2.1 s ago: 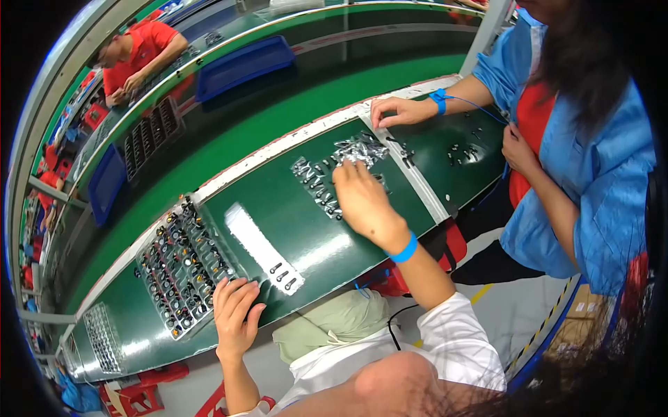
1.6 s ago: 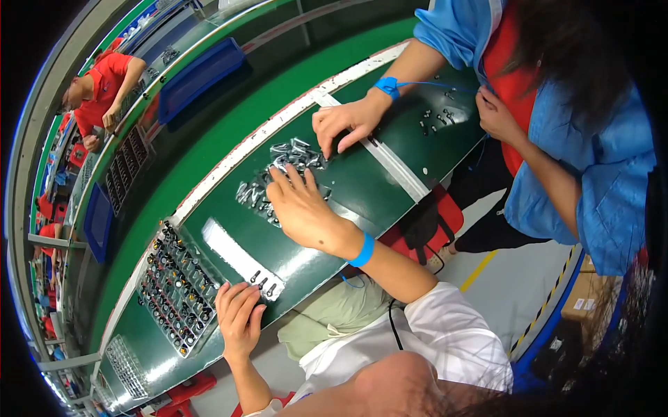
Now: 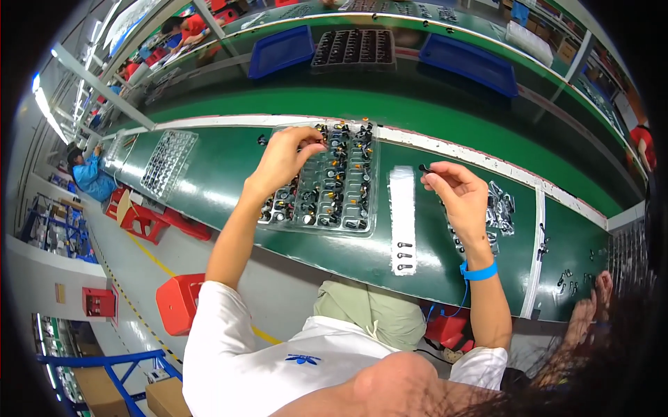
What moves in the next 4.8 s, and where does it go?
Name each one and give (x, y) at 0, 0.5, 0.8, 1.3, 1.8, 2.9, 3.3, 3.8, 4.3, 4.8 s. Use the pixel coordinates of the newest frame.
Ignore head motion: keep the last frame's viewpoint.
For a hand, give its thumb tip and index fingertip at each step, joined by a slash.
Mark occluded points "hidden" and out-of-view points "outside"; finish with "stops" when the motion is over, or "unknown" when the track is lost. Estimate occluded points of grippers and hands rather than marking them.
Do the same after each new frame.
black earbud body with orange tab: (323, 142) (394, 188) (394, 191) (395, 193) (393, 200) (317, 184) hidden hidden hidden hidden
black earbud body with orange tab: hidden hidden hidden hidden hidden hidden hidden (322, 144) (371, 155) (395, 195)
black earbud stem cover: (424, 169) (399, 193) (397, 196) (395, 196) (394, 203) hidden hidden hidden hidden hidden
black earbud stem cover: (405, 245) (405, 245) (405, 245) (405, 245) (405, 245) (405, 245) (403, 222) (399, 193) (416, 179) (402, 195)
left hand: (321, 147)/(320, 139) (389, 199)/(390, 181) (390, 202)/(391, 184) (392, 205)/(393, 187) (387, 206)/(390, 194) (312, 186)/(308, 178) (401, 268)/(418, 220) (321, 149)/(321, 141) (365, 158)/(371, 148) (385, 194)/(394, 185)
right hand: (429, 177)/(429, 166) (407, 202)/(405, 193) (405, 204)/(404, 193) (404, 206)/(403, 195) (397, 211)/(399, 203) (417, 252)/(416, 247) (412, 256)/(411, 254) (409, 200)/(410, 195) (422, 188)/(421, 179) (410, 204)/(407, 195)

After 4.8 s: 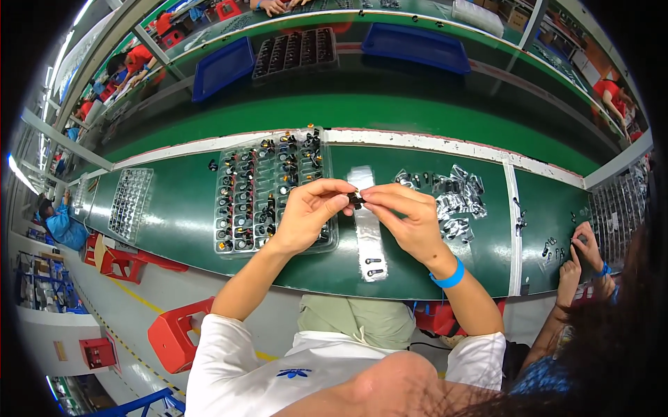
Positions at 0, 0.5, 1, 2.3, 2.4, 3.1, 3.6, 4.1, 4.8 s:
black earbud body with orange tab: (353, 199) (356, 198) (360, 202) (265, 177) (265, 180) hidden hidden hidden hidden
black earbud body with orange tab: hidden hidden hidden hidden hidden hidden hidden (272, 150) (331, 167)
black earbud stem cover: (373, 261) (373, 261) (373, 261) (373, 261) (373, 261) (373, 261) (377, 267) (370, 225) (377, 177)
left hand: (343, 200)/(351, 188) (352, 210)/(355, 193) (352, 214)/(357, 197) (262, 183)/(260, 171) (264, 184)/(261, 174) (348, 233)/(365, 215) (356, 248)/(375, 232) (269, 155)/(270, 145) (324, 171)/(324, 159)
right hand: (370, 207)/(365, 198) (369, 210)/(365, 202) (366, 213)/(365, 200) (376, 196)/(375, 187) (378, 192)/(377, 185) (383, 264)/(382, 258) (387, 270)/(385, 266) (379, 226)/(380, 222) (384, 185)/(381, 176)

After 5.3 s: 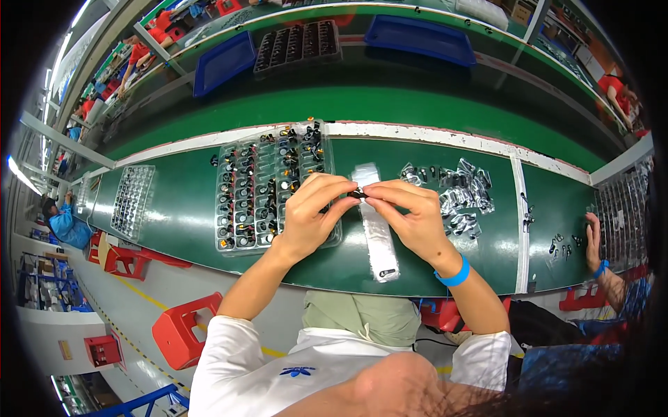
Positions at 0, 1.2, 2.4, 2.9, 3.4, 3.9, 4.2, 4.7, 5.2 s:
black earbud body with orange tab: (355, 194) (356, 200) (270, 172) hidden hidden hidden hidden hidden hidden
black earbud body with orange tab: hidden hidden hidden hidden (269, 138) (334, 164) (350, 194) (351, 196) (355, 192)
black earbud stem cover: (387, 273) (387, 273) (387, 273) (385, 271) (370, 237) (366, 176) (358, 196) stops
left hand: (355, 202)/(352, 185) (353, 208)/(354, 194) (267, 172)/(267, 167) (374, 254)/(388, 235) (269, 144)/(272, 131) (323, 171)/(330, 160) (344, 199)/(351, 184) (350, 205)/(353, 186) (353, 204)/(354, 184)
right hand: (373, 202)/(367, 191) (369, 212)/(365, 201) (402, 254)/(401, 247) (396, 277)/(395, 268) (380, 240)/(380, 234) (377, 184)/(373, 175) (369, 201)/(363, 192) (367, 204)/(363, 195) (366, 206)/(362, 192)

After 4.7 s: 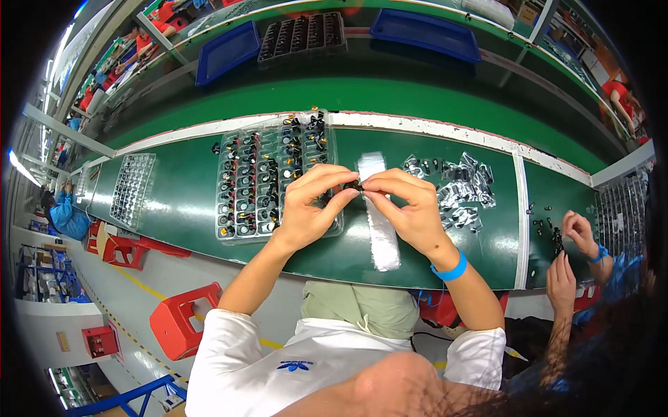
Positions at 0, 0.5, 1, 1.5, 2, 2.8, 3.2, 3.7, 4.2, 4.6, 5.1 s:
black earbud body with orange tab: (354, 186) (358, 182) (356, 188) (345, 188) (277, 150) hidden hidden hidden hidden hidden hidden
clear film strip of black covers: hidden hidden hidden hidden hidden (428, 196) (418, 208) (420, 219) (412, 207) (380, 203) (380, 206)
left hand: (353, 194)/(356, 175) (355, 194)/(357, 174) (352, 194)/(354, 181) (335, 191)/(337, 174) (275, 151)/(274, 146) (394, 173)/(409, 160) (394, 188)/(410, 169) (404, 194)/(404, 184) (390, 179)/(397, 168) (375, 159)/(379, 146) (377, 169)/(380, 154)
right hand: (370, 194)/(366, 184) (369, 195)/(366, 181) (365, 198)/(363, 187) (364, 196)/(359, 183) (384, 172)/(379, 161) (440, 236)/(447, 224) (425, 256)/(434, 250) (426, 261)/(434, 259) (430, 247)/(436, 242) (387, 243)/(389, 231) (385, 244)/(388, 231)

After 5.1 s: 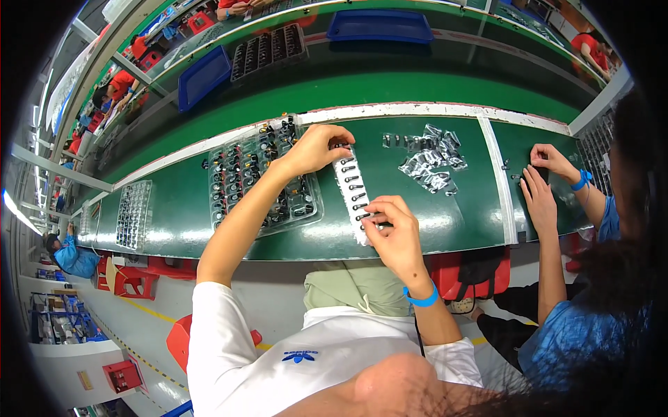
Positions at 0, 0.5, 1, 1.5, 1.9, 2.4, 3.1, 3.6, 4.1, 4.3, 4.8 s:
black earbud body with orange tab: hidden hidden hidden hidden hidden hidden (238, 151) (322, 152) (363, 174) (346, 159) (328, 152)
black earbud stem cover: hidden (345, 147) (345, 147) (345, 147) (345, 147) (345, 147) (345, 147) (345, 147) (350, 119) (358, 111) (339, 126)
left hand: (348, 156)/(350, 142) (345, 159)/(341, 127) (353, 182)/(350, 150) (349, 185)/(346, 154) (372, 224)/(372, 206) (376, 224)/(375, 203) (236, 152)/(237, 146) (321, 158)/(321, 146) (358, 184)/(359, 176) (342, 167)/(345, 156) (327, 159)/(328, 147)
right hand: (365, 221)/(365, 208) (375, 248)/(381, 222) (355, 267)/(361, 216) (365, 154)/(364, 145) (352, 146)/(353, 142) (356, 139)/(357, 137) (353, 133)/(352, 132) (352, 134)/(353, 134) (359, 127)/(360, 126) (373, 124)/(372, 115) (359, 140)/(355, 132)

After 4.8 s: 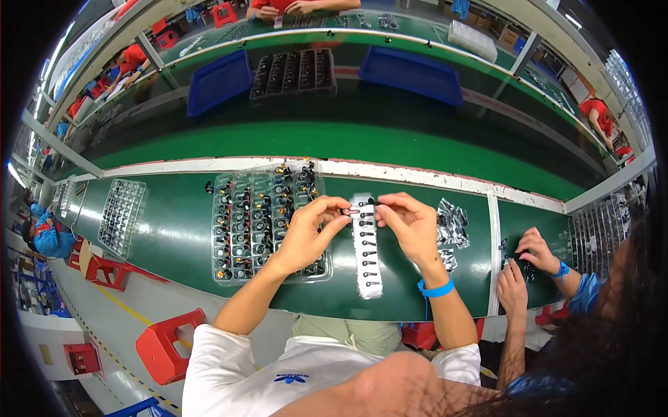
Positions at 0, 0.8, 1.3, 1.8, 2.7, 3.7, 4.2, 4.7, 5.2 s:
black earbud body with orange tab: (347, 212) (351, 221) (355, 216) (353, 225) (268, 182) hidden hidden hidden hidden
black earbud body with orange tab: hidden hidden hidden hidden hidden hidden (247, 184) (337, 201) (350, 213)
black earbud stem cover: (373, 201) (354, 219) (356, 218) (355, 226) hidden hidden hidden hidden hidden
black earbud stem cover: (363, 204) (363, 204) (363, 204) (363, 204) (363, 204) (368, 208) (360, 215) (360, 209) (357, 218)
left hand: (345, 220)/(348, 207) (348, 226)/(351, 211) (348, 228)/(351, 213) (346, 231)/(348, 220) (266, 184)/(263, 181) (356, 225)/(356, 184) (245, 189)/(246, 180) (331, 205)/(336, 191) (346, 223)/(349, 207)
right hand: (381, 208)/(378, 198) (366, 227)/(360, 219) (363, 229)/(360, 219) (356, 237)/(355, 230) (380, 212)/(380, 204) (377, 209)/(377, 204) (367, 217)/(366, 210) (369, 214)/(365, 205) (364, 222)/(359, 213)

